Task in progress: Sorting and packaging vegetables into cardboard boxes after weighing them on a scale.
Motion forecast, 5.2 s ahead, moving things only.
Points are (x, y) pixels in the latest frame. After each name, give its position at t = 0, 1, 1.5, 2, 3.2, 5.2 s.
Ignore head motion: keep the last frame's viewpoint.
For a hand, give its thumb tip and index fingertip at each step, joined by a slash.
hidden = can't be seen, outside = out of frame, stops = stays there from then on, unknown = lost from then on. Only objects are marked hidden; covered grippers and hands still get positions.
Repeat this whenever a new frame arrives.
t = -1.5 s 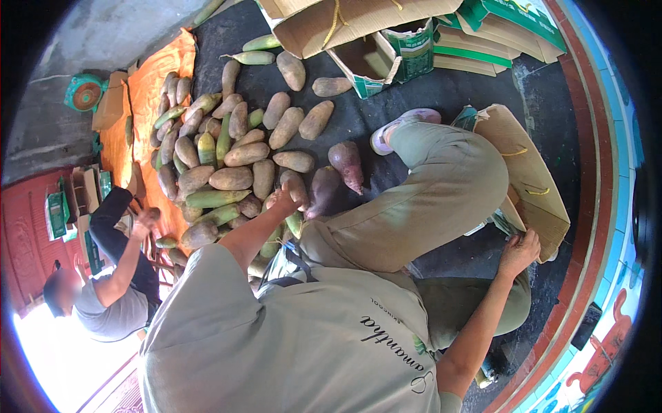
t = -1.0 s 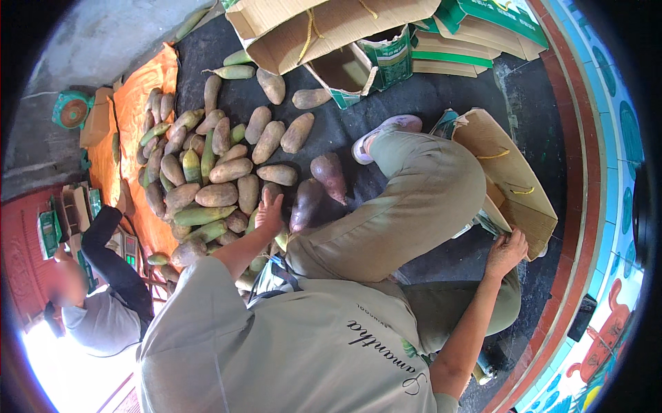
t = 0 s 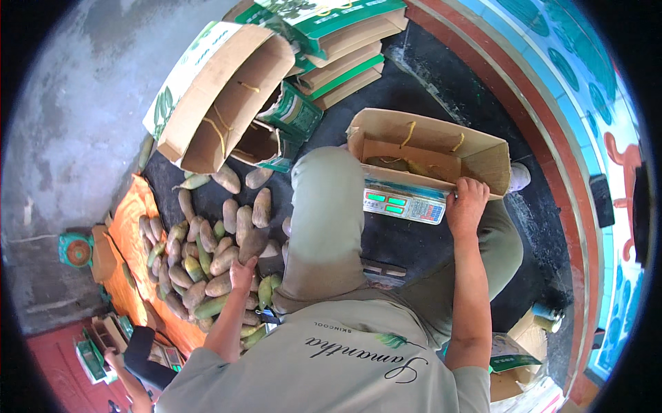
green and white cardboard box with yellow handles: (429, 155) (439, 153) (432, 151) (437, 145) (441, 146) (433, 149)
brown oblong cucumber: (252, 246) (422, 152) (422, 152) hidden hidden hidden
long green cucumber: (225, 320) (225, 320) (225, 320) (225, 320) (223, 326) (403, 153)
left hand: (257, 259)/(252, 259) (398, 132)/(397, 101) (264, 230)/(255, 220) (257, 305)/(250, 297) (243, 311)/(241, 306) (332, 120)/(325, 97)
right hand: (458, 193)/(461, 183) (453, 186)/(452, 181) (457, 187)/(460, 179) (464, 185)/(468, 170) (467, 187)/(473, 170) (449, 185)/(450, 181)

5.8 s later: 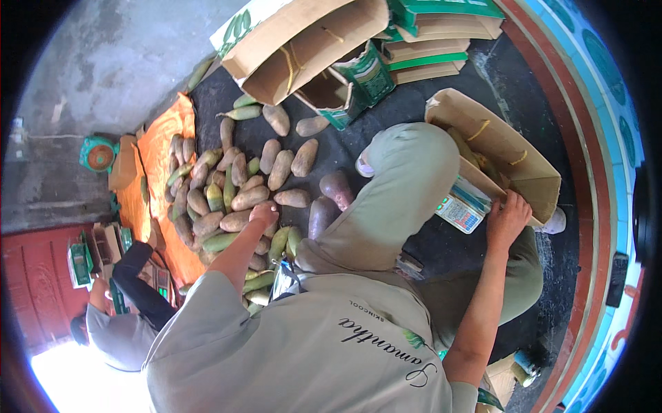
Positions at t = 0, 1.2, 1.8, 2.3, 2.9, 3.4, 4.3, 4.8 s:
brown oblong cucumber: (293, 198) (291, 204) (299, 171) (444, 92) (500, 176) stops
left hand: (279, 213)/(275, 208) (306, 208)/(311, 200) (303, 181)/(288, 158) (462, 113)/(454, 64) (336, 137)/(336, 127) (273, 226)/(271, 218) (322, 178)/(306, 160) (312, 165)/(308, 168)
right hand: (502, 201)/(510, 192) (507, 209)/(519, 199) (501, 207)/(511, 198) (496, 202)/(504, 195) (495, 201)/(503, 193) (502, 206)/(512, 196) (505, 215)/(515, 204) (500, 211)/(510, 202)

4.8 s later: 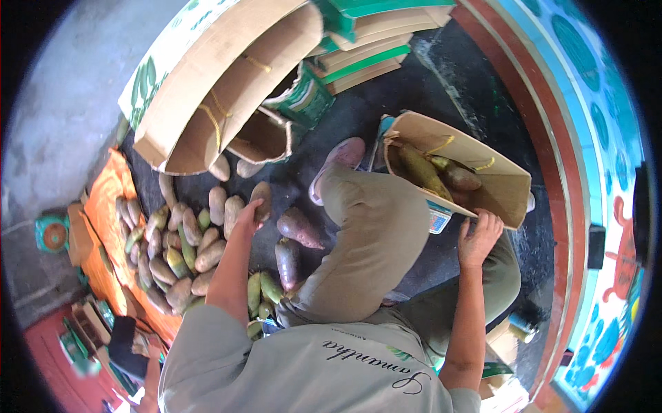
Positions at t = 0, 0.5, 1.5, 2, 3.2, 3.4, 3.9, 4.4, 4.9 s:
brown oblong cucumber: (261, 201) (297, 174) hidden hidden (474, 197) stops
plump brown cucumber: (204, 283) (204, 283) (204, 283) (204, 283) (224, 248) (224, 249) (233, 214) (384, 120) (425, 153)
left hand: (265, 203)/(262, 204) (290, 200)/(287, 176) (249, 220)/(243, 211) (236, 260)/(230, 256) (223, 265)/(208, 241) (221, 269)/(209, 241) (240, 241)/(217, 223) (395, 166)/(409, 110) (296, 159)/(292, 138)
right hand: (471, 221)/(480, 211) (465, 218)/(474, 208) (464, 214)/(472, 207) (472, 217)/(481, 207) (472, 223)/(483, 213) (469, 221)/(478, 214) (463, 222)/(470, 213) (460, 217)/(464, 213) (461, 216)/(466, 210)

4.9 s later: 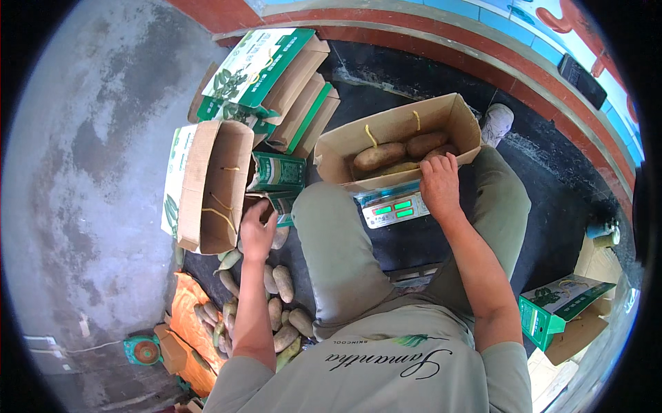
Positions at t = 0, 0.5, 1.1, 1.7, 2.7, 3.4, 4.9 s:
stubby brown cucumber: hidden hidden (294, 332) (293, 336) (283, 305) (351, 129) hidden
left hand: (277, 216)/(268, 204) (300, 319)/(291, 311) (302, 340)/(289, 326) (294, 336)/(287, 330) (296, 314)/(277, 310) (355, 158)/(335, 110) (285, 274)/(294, 283)
right hand: (427, 177)/(426, 169) (441, 171)/(434, 151) (517, 146)/(520, 136) (507, 147)/(510, 139) (486, 148)/(487, 135) (450, 174)/(444, 154) (456, 183)/(454, 167)

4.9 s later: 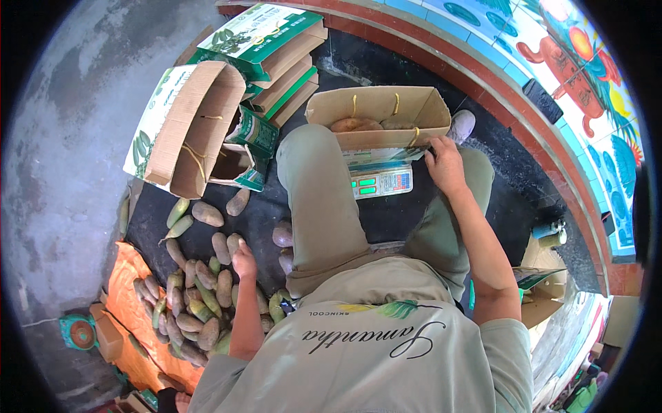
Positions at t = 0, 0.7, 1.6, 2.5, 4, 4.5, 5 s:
green and white cardboard box with yellow handles: (379, 122) (386, 113) (383, 119) (523, 197) (521, 247) (513, 246) (531, 238)
left hand: (243, 240)/(251, 252) (233, 123)/(238, 137) (317, 150)/(318, 147) (476, 162)/(474, 162) (348, 107)/(348, 107) (350, 113)/(350, 109) (336, 110)/(332, 107)
right hand: (430, 154)/(430, 141) (439, 125)/(439, 118) (396, 103)/(395, 103) (523, 203)/(523, 203) (454, 258)/(456, 255) (468, 261)/(468, 258) (474, 271)/(475, 268)

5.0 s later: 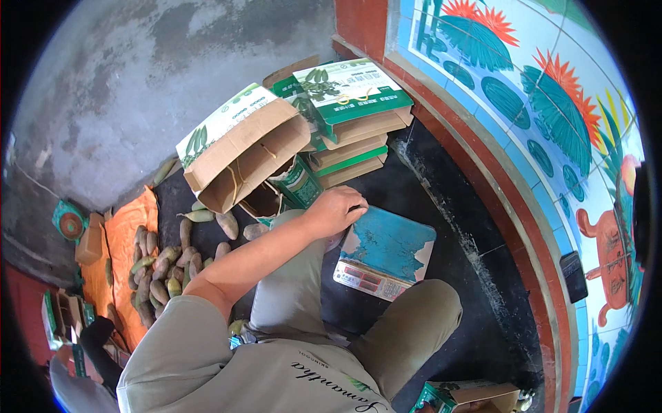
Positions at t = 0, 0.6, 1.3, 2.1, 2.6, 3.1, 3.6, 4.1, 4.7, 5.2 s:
green and white cardboard box with yellow handles: (350, 98) (350, 98) (353, 96) (390, 115) (422, 233) (412, 233) (413, 230) (413, 233) (414, 234) (421, 229)
left hand: (366, 212)/(365, 208) (372, 207)/(371, 204) (341, 133)/(338, 114) (343, 77)/(337, 77) (391, 175)/(384, 175) (382, 182)/(377, 183) (373, 185)/(369, 185) (380, 191)/(369, 183) (387, 188)/(379, 183) (294, 194)/(294, 190)
right hand: (423, 398)/(427, 395) (514, 284)/(515, 277) (449, 267)/(451, 259) (459, 263)/(465, 251) (522, 263)/(506, 250) (503, 248)/(491, 246) (490, 243)/(486, 243) (447, 247)/(461, 237) (427, 260)/(434, 255) (432, 257)/(438, 253)

